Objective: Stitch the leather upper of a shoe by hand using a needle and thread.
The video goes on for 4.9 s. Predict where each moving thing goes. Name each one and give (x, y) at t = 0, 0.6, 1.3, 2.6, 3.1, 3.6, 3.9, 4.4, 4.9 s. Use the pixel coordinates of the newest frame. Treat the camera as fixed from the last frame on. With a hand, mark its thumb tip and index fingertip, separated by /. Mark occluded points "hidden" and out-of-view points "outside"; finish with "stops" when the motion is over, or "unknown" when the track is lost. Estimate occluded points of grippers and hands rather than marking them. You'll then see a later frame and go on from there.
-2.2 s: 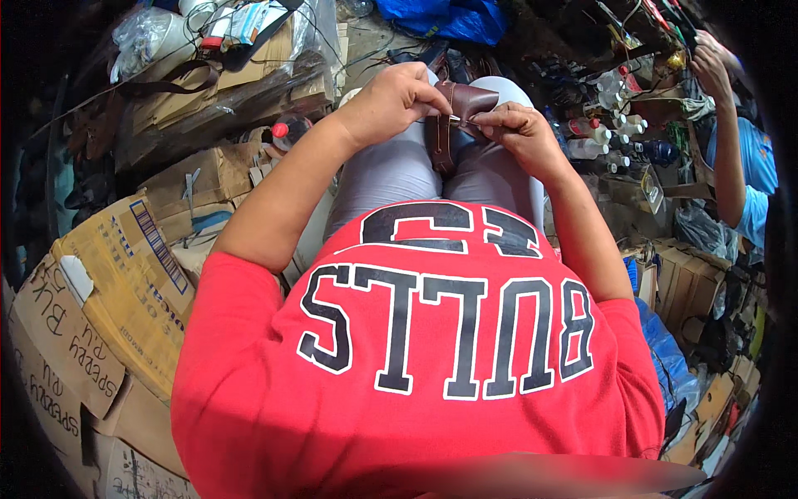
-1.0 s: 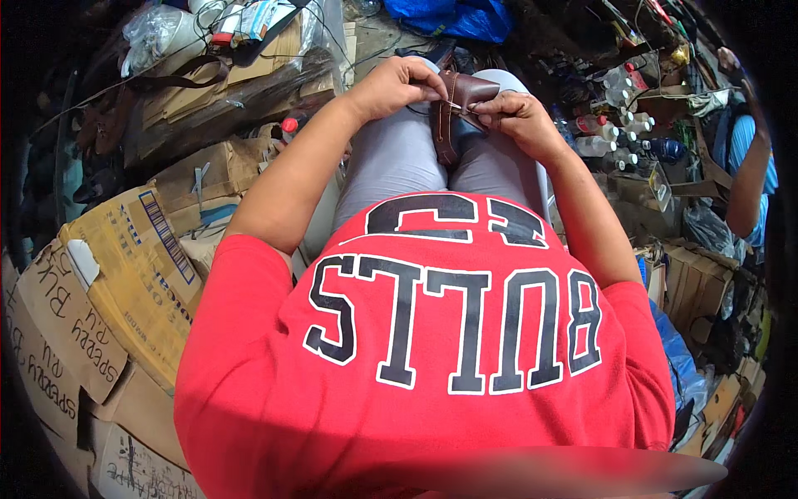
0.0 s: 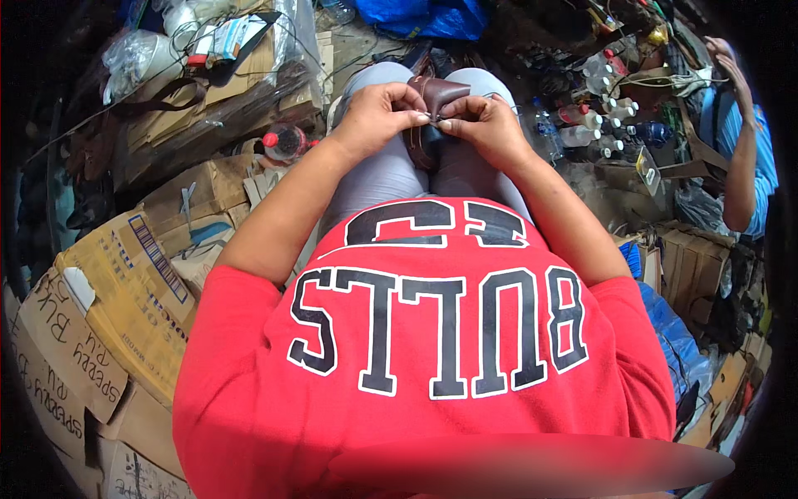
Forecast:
brown leather shoe: (431, 112) (435, 111) (438, 107) (441, 109) (437, 118) (442, 123) (442, 123) (442, 123) (459, 127)
steel sewing needle: (434, 118) (441, 117) (441, 111) hidden hidden (535, 66) hidden hidden hidden
steel sewing needle: (435, 117) (425, 114) (433, 109) hidden hidden (351, 35) hidden hidden hidden
dark stitching thread: (418, 137) (423, 128) (427, 124) hidden (428, 148) (445, 124) (440, 128) (443, 124) (486, 133)
left hand: (421, 119)/(422, 113) (410, 117)/(404, 114) (425, 112)/(417, 105) (422, 124)/(428, 121) (403, 129)/(413, 127) (329, 29)/(334, 29) (358, 92)/(357, 100) (297, 117)/(285, 97) (449, 110)/(442, 76)
right hand: (444, 126)/(445, 120) (452, 130)/(451, 121) (445, 117)/(449, 116) (481, 125)/(472, 124) (477, 130)/(465, 126) (562, 73)/(550, 72) (523, 88)/(515, 102) (570, 140)/(574, 133) (488, 116)/(492, 75)

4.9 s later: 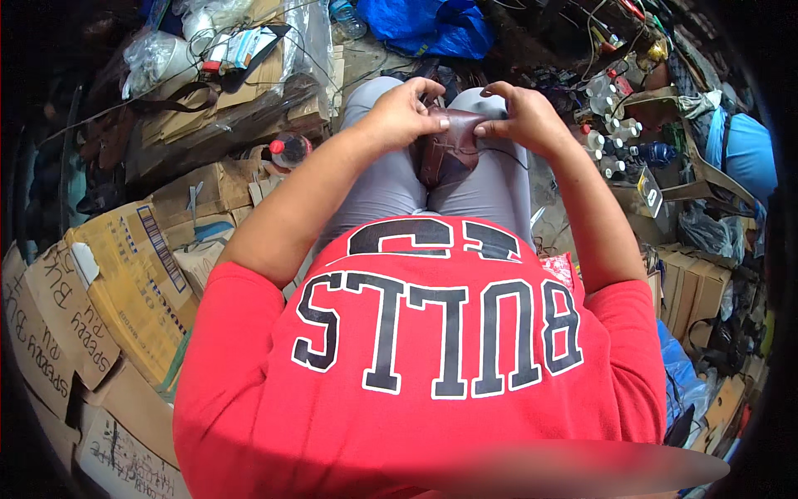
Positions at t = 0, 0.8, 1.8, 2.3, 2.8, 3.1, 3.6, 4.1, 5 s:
steel sewing needle: hidden (485, 155) (473, 141) (469, 143) (466, 141) (460, 144) (461, 143) (461, 145) (460, 131)
dark stitching thread: (480, 150) (422, 154) (418, 159) (418, 161) (417, 160) (408, 165) (412, 163) (435, 159) (403, 165)
left hand: (444, 126)/(439, 93) (449, 127)/(455, 100) (445, 128)/(459, 100) (446, 129)/(460, 100) (448, 128)/(458, 100) (416, 112)/(438, 98) (422, 133)/(432, 130) (426, 139)/(435, 137) (424, 120)/(439, 120)
right hand: (482, 133)/(489, 93) (505, 159)/(497, 147) (486, 151)/(484, 143) (485, 153)/(480, 140) (475, 151)/(475, 141) (482, 160)/(472, 147) (496, 152)/(469, 139) (489, 156)/(466, 143) (489, 142)/(466, 128)

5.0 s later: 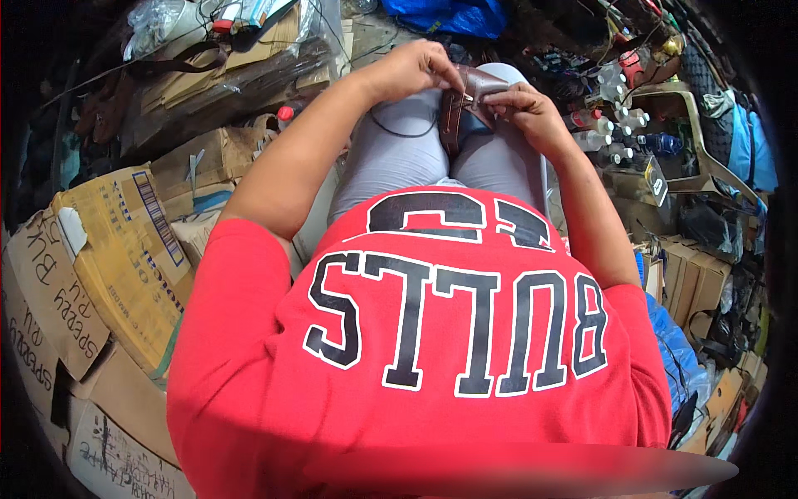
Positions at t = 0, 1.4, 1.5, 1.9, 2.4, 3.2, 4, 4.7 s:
steel sewing needle: (480, 102) hidden hidden (460, 100) hidden hidden hidden hidden
steel sewing needle: (466, 97) hidden hidden (484, 107) hidden hidden (497, 107) (486, 108)
dark stitching thread: (421, 132) (424, 132) (425, 130) (427, 130) (445, 102) (466, 100) (462, 107) (448, 99)
left hand: (446, 88)/(462, 88) (457, 101)/(459, 93) (457, 97)/(458, 88) (441, 95)/(449, 90) (338, 87)/(350, 84) (200, 39)/(196, 45) (460, 94)/(464, 70) (460, 97)/(472, 72)
right hand: (509, 116)/(487, 100) (476, 103)/(479, 103) (476, 103)/(480, 104) (496, 111)/(500, 110) (553, 132)/(552, 131) (653, 140)/(649, 137) (514, 117)/(509, 109) (499, 119)/(495, 108)

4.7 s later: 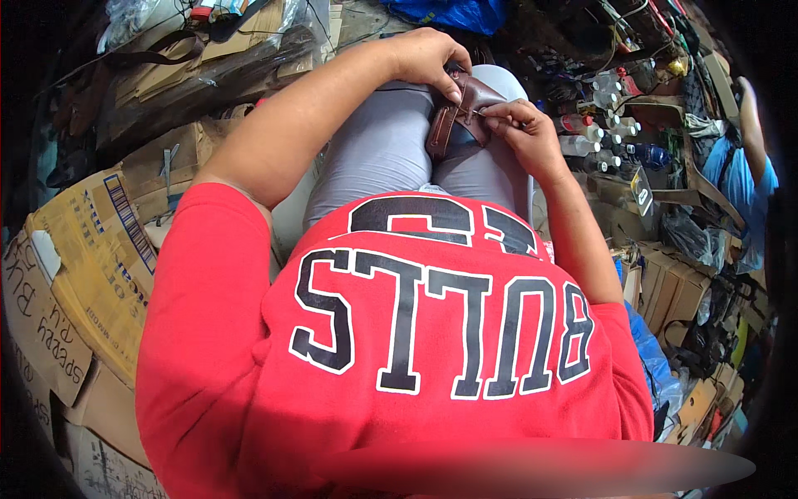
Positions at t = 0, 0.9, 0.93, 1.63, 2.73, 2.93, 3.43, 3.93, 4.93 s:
brown leather shoe: (463, 112) (458, 111) (458, 111) (461, 111) (457, 113) (461, 114) (460, 115) (460, 115) (474, 124)
steel sewing needle: hidden (454, 105) (454, 105) (460, 105) (481, 111) hidden hidden hidden (500, 95)
steel sewing needle: (476, 112) (471, 112) (471, 112) (473, 110) (454, 104) hidden hidden hidden hidden
dark stitching thread: (436, 100) (446, 117) (445, 117) (444, 119) (476, 122) (375, 74) (471, 111) (458, 106) (442, 116)
left hand: (449, 99)/(465, 72) (433, 96)/(445, 94) (433, 96)/(445, 94) (433, 100)/(450, 96) (437, 103)/(443, 97) (437, 110)/(441, 110) (311, 74)/(319, 70) (170, 39)/(167, 47) (459, 114)/(469, 78)
right hand: (489, 124)/(486, 113) (509, 131)/(481, 111) (507, 130)/(481, 111) (492, 128)/(477, 110) (497, 119)/(498, 118) (489, 121)/(482, 120) (578, 137)/(574, 134) (658, 142)/(652, 134) (516, 121)/(516, 98)

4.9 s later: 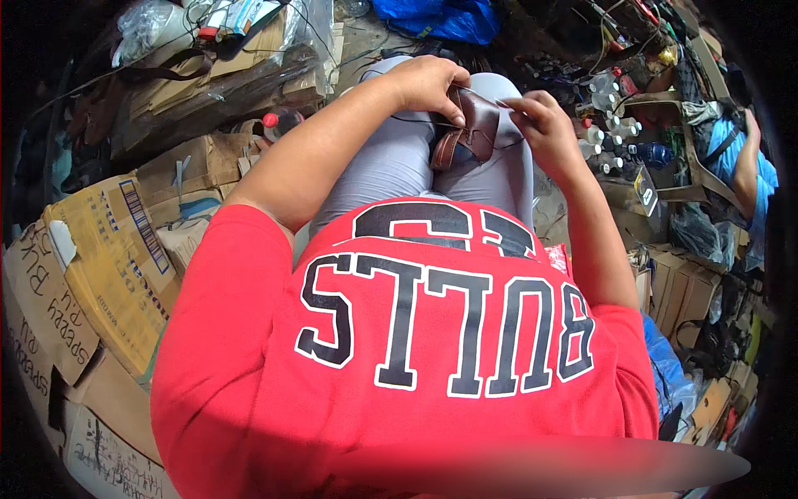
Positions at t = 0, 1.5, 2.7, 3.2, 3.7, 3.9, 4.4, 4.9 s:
brown leather shoe: (466, 130) (460, 128) (454, 126) stops
steel sewing needle: (490, 100) (475, 126) (471, 124) (467, 127) stops
dark stitching thread: (436, 125) (428, 123) (449, 136) (449, 136) (448, 127) (448, 123) (444, 129) (443, 131)
left hand: (454, 122)/(462, 87) (455, 119)/(463, 87) (428, 114)/(436, 109) (416, 125)/(436, 119) (426, 111)/(443, 110) (431, 107)/(443, 106) (428, 120)/(437, 115) (429, 119)/(435, 112)
right hand: (508, 124)/(506, 102) (492, 136)/(482, 125) (497, 131)/(478, 121) (494, 137)/(475, 125) (493, 130)/(474, 117) (488, 128)/(474, 117) (482, 134)/(475, 118) (472, 134)/(469, 117)

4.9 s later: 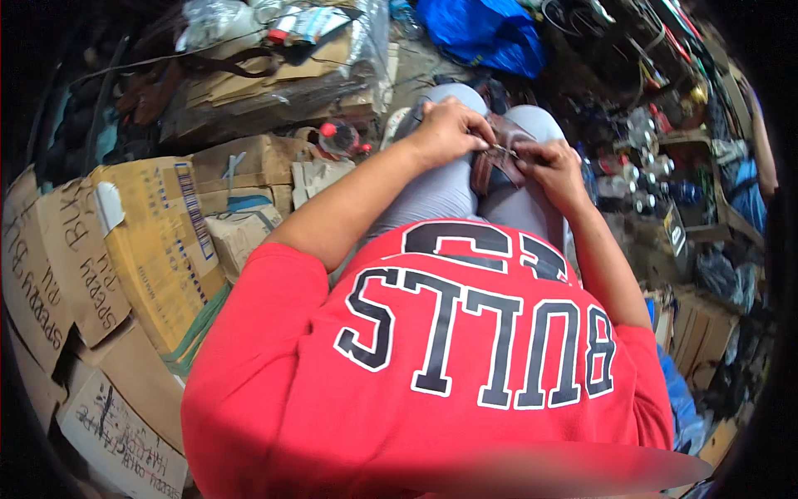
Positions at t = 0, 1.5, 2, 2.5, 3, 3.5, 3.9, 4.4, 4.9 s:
steel sewing needle: (497, 147) hidden hidden hidden hidden hidden hidden (521, 139) (513, 137)
dark stitching thread: (494, 160) (475, 142) (484, 154) (489, 152) (482, 148) (478, 151) stops
left hand: (482, 148)/(488, 141) (406, 126)/(418, 128) (431, 72)/(445, 90) (340, 138)/(326, 139) (332, 150)/(324, 143) (475, 129)/(500, 98) (485, 133)/(500, 105) stops
right hand: (520, 165)/(518, 149) (565, 173)/(560, 169) (601, 83)/(580, 100) (607, 194)/(618, 203) (589, 195)/(590, 194) (529, 137)/(535, 106) (542, 133)/(537, 115) (536, 148)/(533, 140) (532, 144)/(524, 136)

